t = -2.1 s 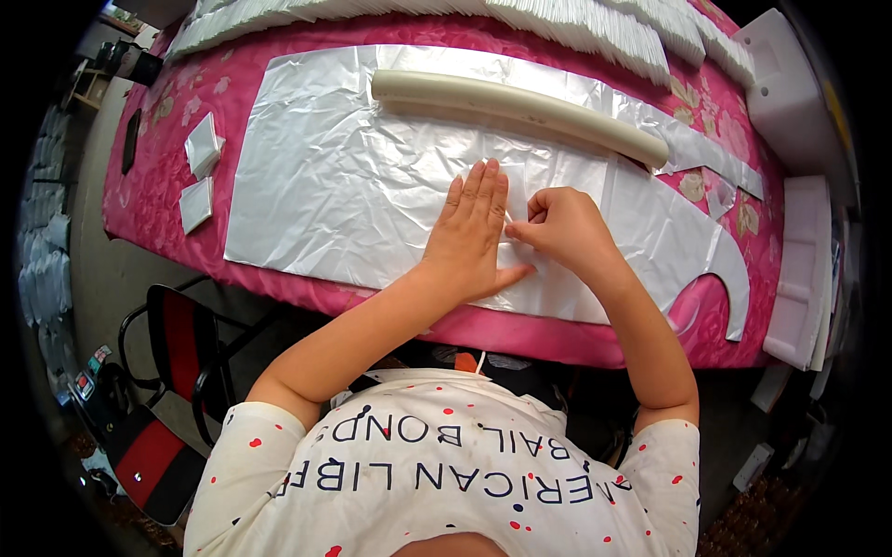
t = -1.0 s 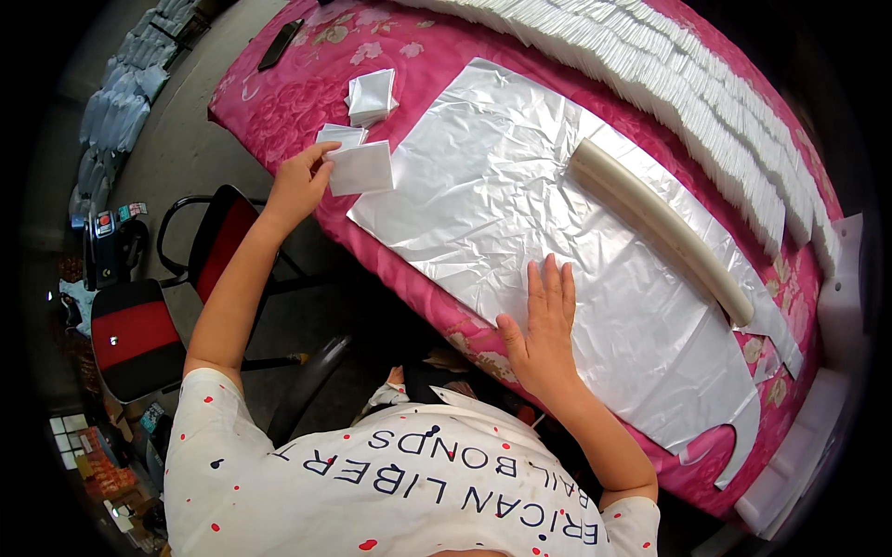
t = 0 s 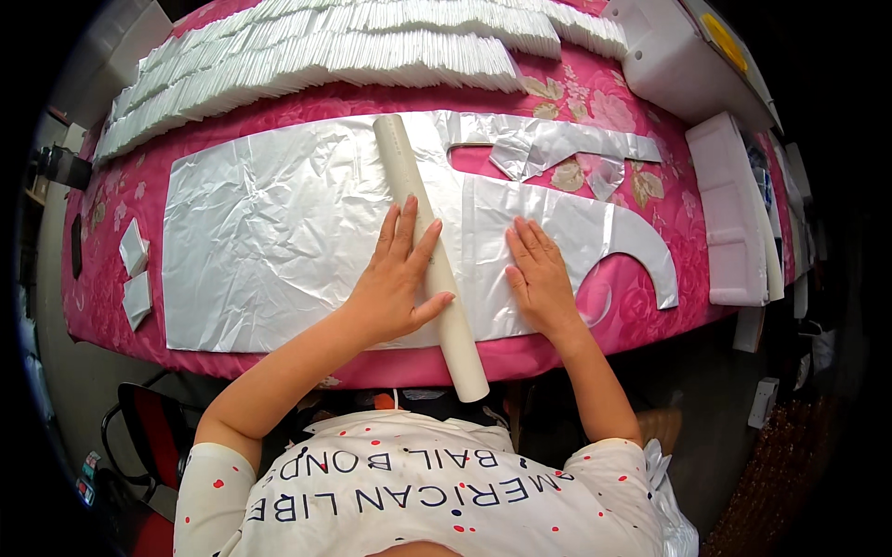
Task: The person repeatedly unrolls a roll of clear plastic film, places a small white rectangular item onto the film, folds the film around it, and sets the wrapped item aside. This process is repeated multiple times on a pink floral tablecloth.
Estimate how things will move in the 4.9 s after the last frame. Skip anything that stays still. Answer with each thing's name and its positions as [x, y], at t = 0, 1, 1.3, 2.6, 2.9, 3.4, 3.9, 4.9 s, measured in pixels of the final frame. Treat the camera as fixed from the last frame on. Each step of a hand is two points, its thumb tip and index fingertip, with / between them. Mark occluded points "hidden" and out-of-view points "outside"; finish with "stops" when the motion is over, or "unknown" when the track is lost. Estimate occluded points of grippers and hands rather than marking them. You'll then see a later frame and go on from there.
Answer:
thin translucent plastic apron: [362, 230] [390, 262] [345, 258] [373, 221] [374, 220] [373, 215] stops
left hand: [442, 293]/[436, 222] [352, 261]/[357, 257] [201, 254]/[204, 233] [422, 277]/[419, 225] [421, 278]/[421, 226] unknown
right hand: [512, 267]/[514, 231] [439, 357]/[445, 333] [447, 364]/[481, 350] [565, 109]/[555, 99] [632, 104]/[621, 93] [611, 111]/[627, 105] [588, 157]/[618, 147] [537, 124]/[531, 120]

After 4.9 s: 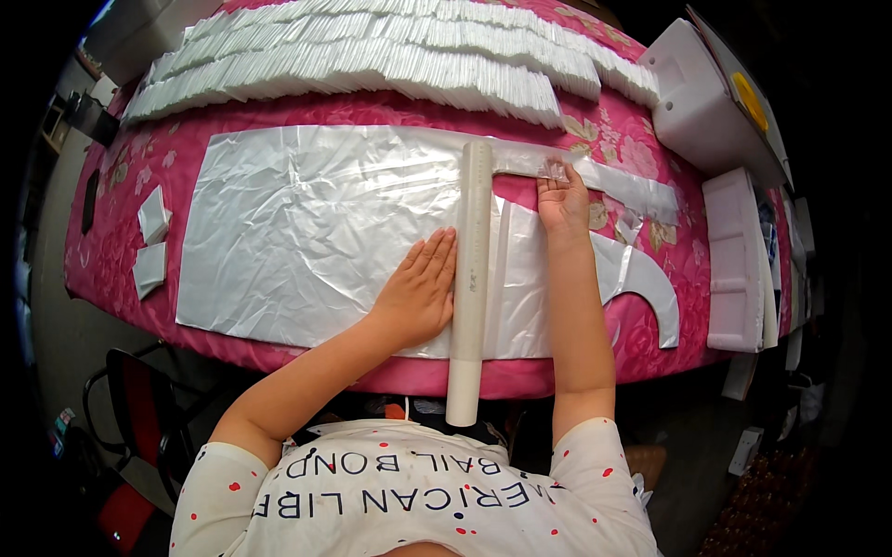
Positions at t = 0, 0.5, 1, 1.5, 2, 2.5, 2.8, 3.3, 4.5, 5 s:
cream plastic pipe: [472, 278] [472, 278] [472, 278] [468, 281] [378, 269] [246, 267] [234, 256] [313, 289] [347, 252] [365, 322]
thin translucent plastic apron: [397, 226] [392, 229] [361, 226] [349, 230] [371, 245] [242, 252] [232, 242] [319, 273] [350, 228] [378, 302]
right hand: [571, 162]/[565, 157] [642, 131]/[631, 109] [244, 288]/[247, 246] [481, 302]/[481, 263] [322, 351]/[300, 305] [256, 287]/[227, 253] [213, 289]/[221, 254] [268, 313]/[286, 291] [315, 238]/[342, 218] [455, 169]/[452, 175]

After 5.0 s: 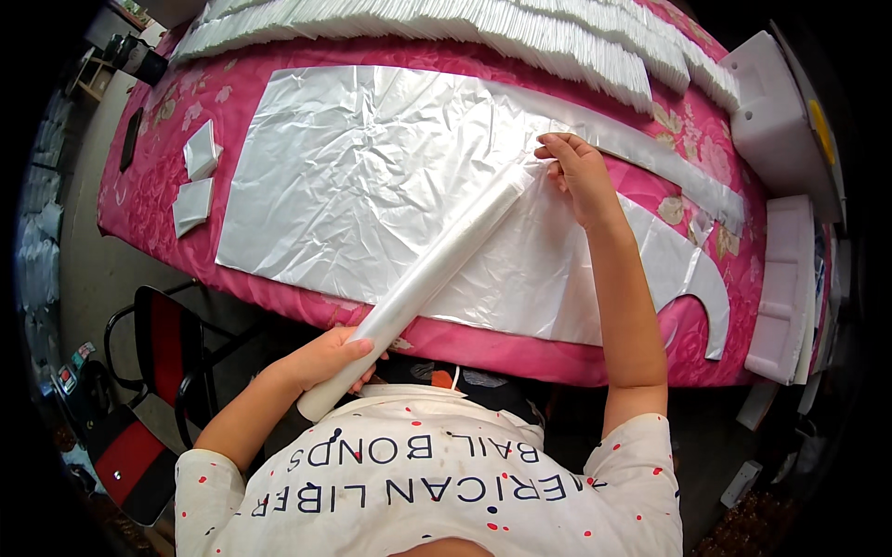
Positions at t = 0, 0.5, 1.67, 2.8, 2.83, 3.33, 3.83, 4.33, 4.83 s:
cream plastic pipe: [425, 281] [421, 293] [492, 245] [506, 226] [507, 211] [510, 131] stops
thin translucent plastic apron: [443, 262] [451, 260] [500, 211] [483, 262] [486, 254] [478, 245] [469, 304] [483, 191] [489, 185]
left hand: [374, 342]/[382, 358] [378, 355]/[380, 359] [452, 363]/[482, 293] [461, 368]/[496, 322] [461, 369]/[497, 324] [435, 335]/[471, 321] [446, 293]/[474, 260] [470, 248]/[457, 181] [480, 280]/[485, 220]
right hand: [544, 135]/[537, 140] [551, 154]/[553, 163] [544, 111]/[543, 121] [533, 247]/[521, 206] [532, 230]/[520, 190] [526, 230]/[492, 192] [500, 278]/[485, 254] [503, 221]/[504, 234] [500, 231]/[498, 190]

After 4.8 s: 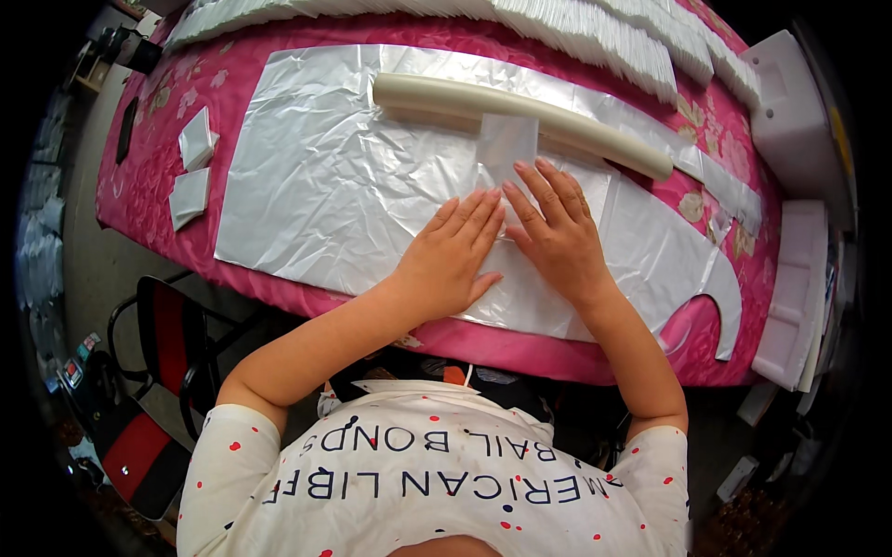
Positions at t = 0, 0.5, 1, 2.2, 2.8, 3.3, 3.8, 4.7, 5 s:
cream plastic pipe: [530, 114] [530, 114] [530, 114] [530, 114] [530, 114] [530, 114] [530, 114] [545, 248] [565, 250]
thin translucent plastic apron: [505, 174] [505, 200] [495, 268] [503, 233] [355, 181] [254, 153] [222, 83] stops
thin translucent plastic apron: [425, 181] [425, 181] [425, 181] [425, 181] [425, 181] [425, 181] [425, 181] [425, 181] [503, 189]
left hand: [492, 273]/[499, 210] [475, 251]/[477, 242] [455, 280]/[485, 249] [523, 268]/[500, 168] [368, 337]/[381, 341] [227, 152]/[216, 125] [282, 88]/[267, 51] [562, 284]/[573, 204] [578, 292]/[598, 223]
right hand: [515, 223]/[515, 180] [529, 218]/[511, 190] [519, 265]/[507, 249] [516, 232]/[536, 234] [366, 270]/[378, 208] [398, 318]/[407, 251] [466, 258]/[481, 191] [685, 274]/[700, 250] [721, 300]/[725, 297]

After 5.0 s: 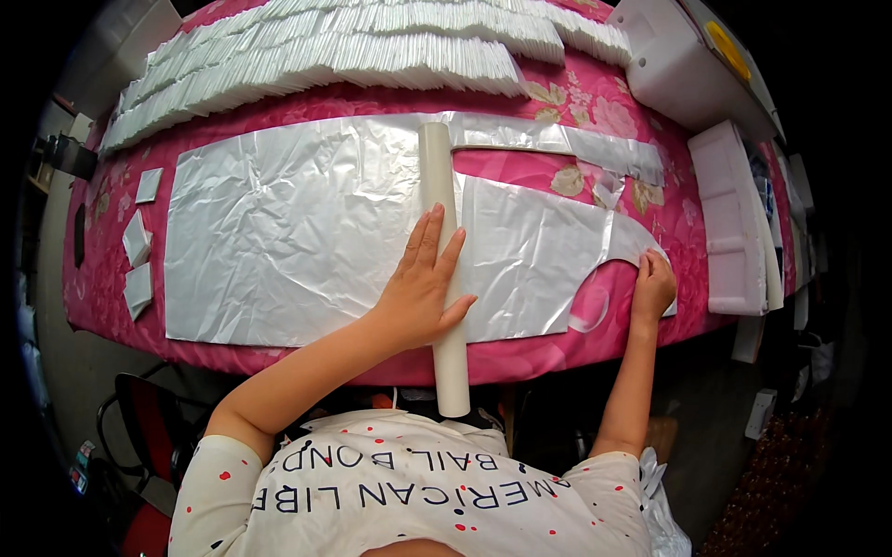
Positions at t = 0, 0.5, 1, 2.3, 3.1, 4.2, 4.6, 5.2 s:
cream plastic pipe: [445, 265] [434, 266] [444, 268] [440, 267] [446, 264] [212, 260] [202, 269] [300, 203]
thin translucent plastic apron: [390, 227] [389, 259] [339, 224] [350, 227] [306, 228] [212, 243] [199, 240] [298, 176]
left hand: [467, 298]/[461, 230] [363, 269]/[370, 259] [352, 269]/[373, 231] [419, 279]/[418, 228] [389, 156]/[403, 147] [216, 363]/[187, 338] [213, 385]/[235, 333] [307, 318]/[284, 278]
right hand: [645, 259]/[648, 255] [418, 362]/[419, 335] [435, 372]/[462, 370] [611, 80]/[592, 59] [456, 266]/[455, 230] [190, 293]/[175, 264] [160, 242]/[174, 217] [239, 212]/[270, 180]

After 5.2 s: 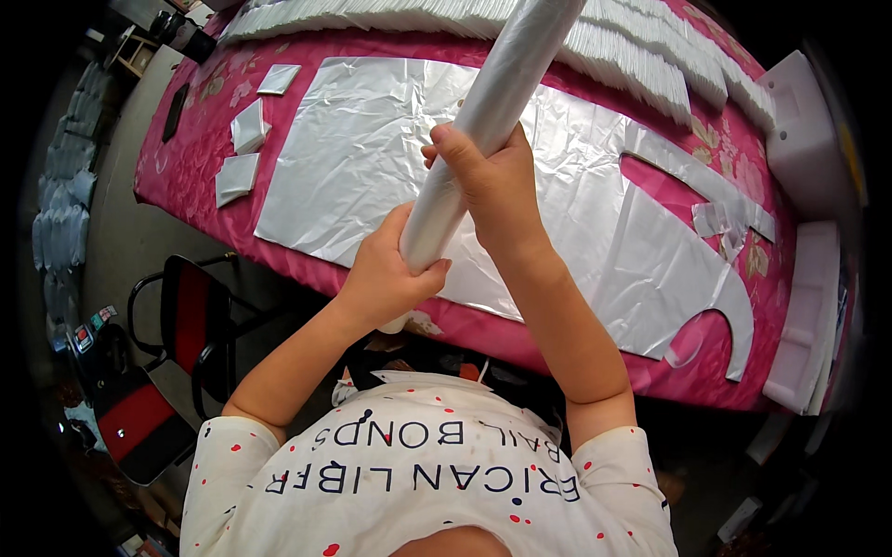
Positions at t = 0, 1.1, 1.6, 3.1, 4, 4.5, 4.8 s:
cream plastic pipe: [474, 146] [473, 264] [461, 279] [527, 240] [569, 249] [563, 128] [558, 131]
thin translucent plastic apron: [488, 118] [496, 245] [481, 263] [557, 205] [551, 213] [542, 235] [529, 242]
left hand: [445, 263]/[429, 214] [418, 307]/[428, 327] [412, 336]/[421, 337] [484, 356]/[514, 283] [483, 356]/[523, 304] [470, 349]/[511, 328] [469, 340]/[498, 331]
right hand: [432, 128]/[461, 111] [585, 139]/[587, 139] [565, 180]/[568, 190] [612, 129]/[612, 121] [592, 280]/[585, 239] [581, 150]/[565, 116] [549, 282]/[517, 251]

